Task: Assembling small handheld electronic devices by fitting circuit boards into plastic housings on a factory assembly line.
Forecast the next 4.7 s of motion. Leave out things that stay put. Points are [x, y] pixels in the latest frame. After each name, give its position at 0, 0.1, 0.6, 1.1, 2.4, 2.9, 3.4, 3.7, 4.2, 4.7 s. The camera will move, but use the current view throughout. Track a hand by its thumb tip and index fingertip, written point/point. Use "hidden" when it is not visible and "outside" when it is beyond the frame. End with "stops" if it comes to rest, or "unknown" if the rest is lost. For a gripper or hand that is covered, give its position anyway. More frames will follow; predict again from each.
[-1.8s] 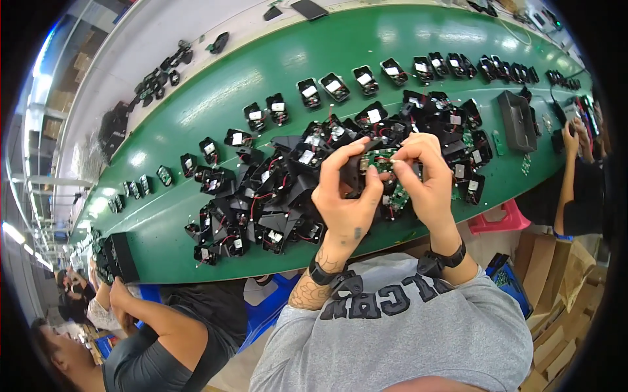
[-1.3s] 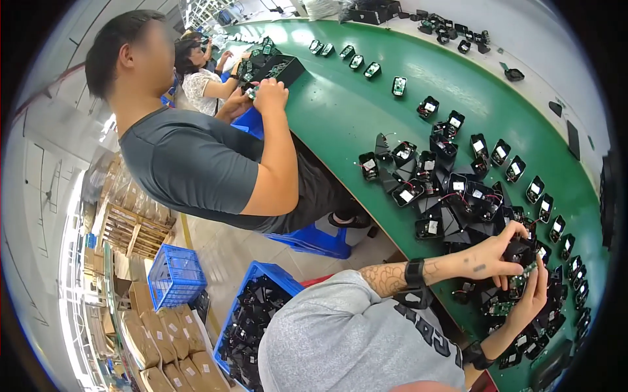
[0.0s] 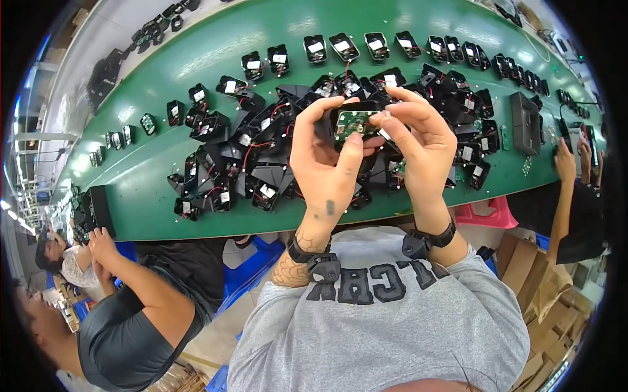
black plastic housing: [348, 122] [347, 123] [348, 134] [353, 144] [362, 143] [364, 137] [368, 143] [368, 138] [379, 125] [343, 119]
green circuit board: [356, 126] [357, 126] [366, 131] [370, 136] [386, 136] [378, 140] [369, 141] [369, 136] [380, 125] [345, 117]
left hand: [359, 133]/[340, 99] [354, 136]/[333, 102] [359, 143]/[341, 108] [356, 150]/[349, 112] [372, 156]/[370, 117] [363, 151]/[363, 107] [379, 173]/[347, 105] [381, 165]/[343, 97] [370, 166]/[340, 94] [348, 148]/[308, 95]
right hand: [384, 125]/[385, 106] [376, 135]/[377, 123] [366, 145]/[368, 131] [372, 153]/[375, 143] [397, 118]/[392, 112] [384, 130]/[384, 114] [376, 136]/[382, 117] [376, 131]/[378, 110] [383, 128]/[373, 97] [353, 116]/[342, 90]

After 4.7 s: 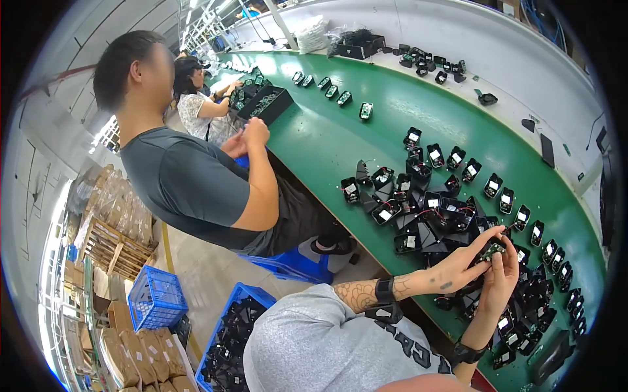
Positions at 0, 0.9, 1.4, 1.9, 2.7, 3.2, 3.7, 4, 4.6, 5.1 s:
black plastic housing: [491, 252] [478, 251] [455, 226] [390, 124] stops
green circuit board: [493, 252] [479, 249] [455, 225] [390, 123] stops
black plastic housing: [412, 138] [412, 138] [412, 138] [412, 138] [430, 110] [491, 287] [519, 309] [525, 291] [517, 269] [515, 273]
green circuit board: [537, 353] [537, 353] [537, 353] [537, 353] [537, 353] [537, 353] [540, 355] [525, 321] [501, 303] [501, 306]
left hand: [486, 266]/[499, 222] [478, 261]/[489, 217] [456, 239]/[466, 201] [385, 131]/[385, 117] [409, 91]/[414, 89] [462, 261]/[469, 245] [486, 296]/[499, 260] [495, 303]/[514, 261] [497, 292]/[506, 247] [496, 299]/[509, 252]
right hand: [497, 255]/[504, 237] [484, 248]/[490, 230] [499, 253]/[498, 234] [527, 363]/[535, 364] [524, 379]/[528, 379] [529, 366]/[533, 365] [534, 363]/[536, 362] [511, 329]/[514, 318] [490, 307]/[492, 299] [488, 307]/[495, 291]

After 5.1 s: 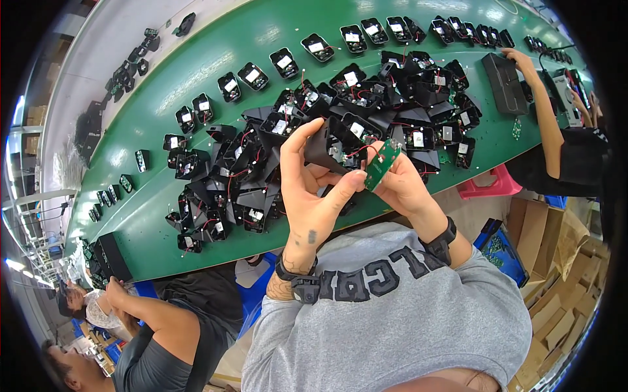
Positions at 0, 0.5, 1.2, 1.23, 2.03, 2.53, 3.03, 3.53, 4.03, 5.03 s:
black plastic housing: [334, 147] [349, 158] [325, 157] [325, 156] [325, 146] [316, 126] [312, 121] [309, 120] [313, 125] [310, 135]
green circuit board: [382, 165] [374, 171] [358, 155] [357, 153] [348, 131] [320, 126] [318, 133] [314, 132] [322, 131] [332, 137]
left hand: [364, 174]/[313, 119] [353, 173]/[339, 128] [359, 171]/[326, 129] [358, 169]/[324, 129] [358, 154]/[315, 123] [335, 142]/[298, 116] [329, 142]/[289, 116] [324, 142]/[281, 120] [338, 141]/[295, 118] [342, 154]/[316, 120]
right hand: [374, 171]/[362, 147] [384, 156]/[375, 151] [371, 165]/[376, 155] [370, 158]/[376, 147] [362, 148]/[361, 140] [342, 145]/[330, 124] [336, 153]/[336, 142] [332, 151]/[330, 137] [343, 151]/[346, 142] [348, 158]/[356, 152]

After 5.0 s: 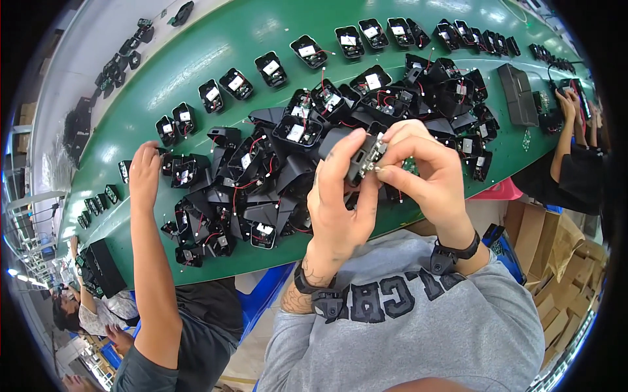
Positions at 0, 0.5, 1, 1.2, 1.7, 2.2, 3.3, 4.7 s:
black plastic housing: [348, 154] [352, 158] [357, 162] [356, 163] [363, 168] [371, 164] [382, 164] [407, 184]
green circuit board: [371, 157] [363, 156] [367, 160] [364, 160] [371, 161] [380, 163] [395, 161] [411, 174]
left hand: [374, 172]/[353, 135] [375, 174]/[336, 126] [372, 175]/[340, 123] [368, 176]/[339, 122] [371, 181]/[350, 125] [383, 186]/[363, 127] [387, 177]/[383, 135] [405, 194]/[421, 160]
right hand: [382, 179]/[390, 172] [386, 176]/[392, 167] [391, 170]/[392, 167] [388, 176]/[389, 168] [393, 185]/[391, 173] [399, 184]/[402, 174] [398, 179]/[398, 172] [413, 194]/[417, 188]

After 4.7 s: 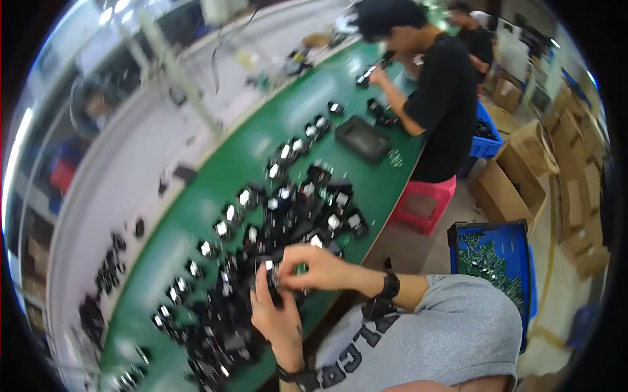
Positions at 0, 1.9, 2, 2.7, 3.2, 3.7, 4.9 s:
black plastic housing: [271, 282] [286, 283] [282, 284] [283, 284] [283, 286] [286, 280] [155, 341]
green circuit board: [274, 275] [294, 273] [294, 271] [291, 284] [284, 284] [284, 280] [154, 341]
left hand: [282, 287]/[263, 267] [288, 286]/[258, 264] [285, 292]/[256, 265] [273, 288]/[259, 264] [283, 299]/[243, 266] [282, 294]/[248, 268] [154, 346]/[145, 343]
right hand: [288, 284]/[289, 279] [282, 272]/[281, 264] [280, 265]/[281, 260] [282, 278]/[269, 266] [277, 279]/[265, 273] [270, 281]/[256, 267] [410, 160]/[404, 157]

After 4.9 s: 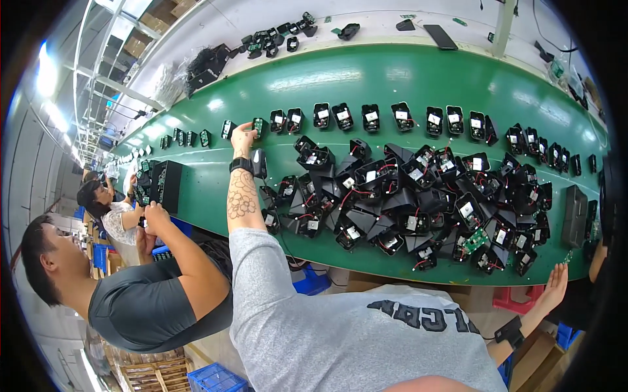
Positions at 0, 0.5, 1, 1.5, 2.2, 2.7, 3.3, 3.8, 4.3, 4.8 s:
black plastic housing: [278, 122] [267, 127] [332, 143] [456, 224] [466, 237] [461, 229] [454, 225] [449, 226] [449, 222] [454, 228]
green circuit board: [568, 258] [568, 258] [572, 268] [557, 268] [511, 249] [501, 251] [492, 238] [483, 234] [484, 243] [484, 252]
left hand: [256, 132]/[249, 123] [262, 126]/[261, 120] [323, 148]/[320, 117] [456, 235]/[452, 191] [464, 257]/[471, 214] [463, 251]/[464, 206] [460, 248]/[457, 205] [457, 239]/[457, 206] [453, 241]/[464, 220] [449, 242]/[470, 226]
right hand: [566, 274]/[566, 265] [545, 239]/[547, 239] [563, 264]/[567, 268] [536, 267]/[542, 255] [486, 229]/[478, 218] [479, 239]/[481, 229] [470, 242]/[480, 227] [465, 241]/[466, 231] [461, 241]/[459, 238] [461, 242]/[458, 241]

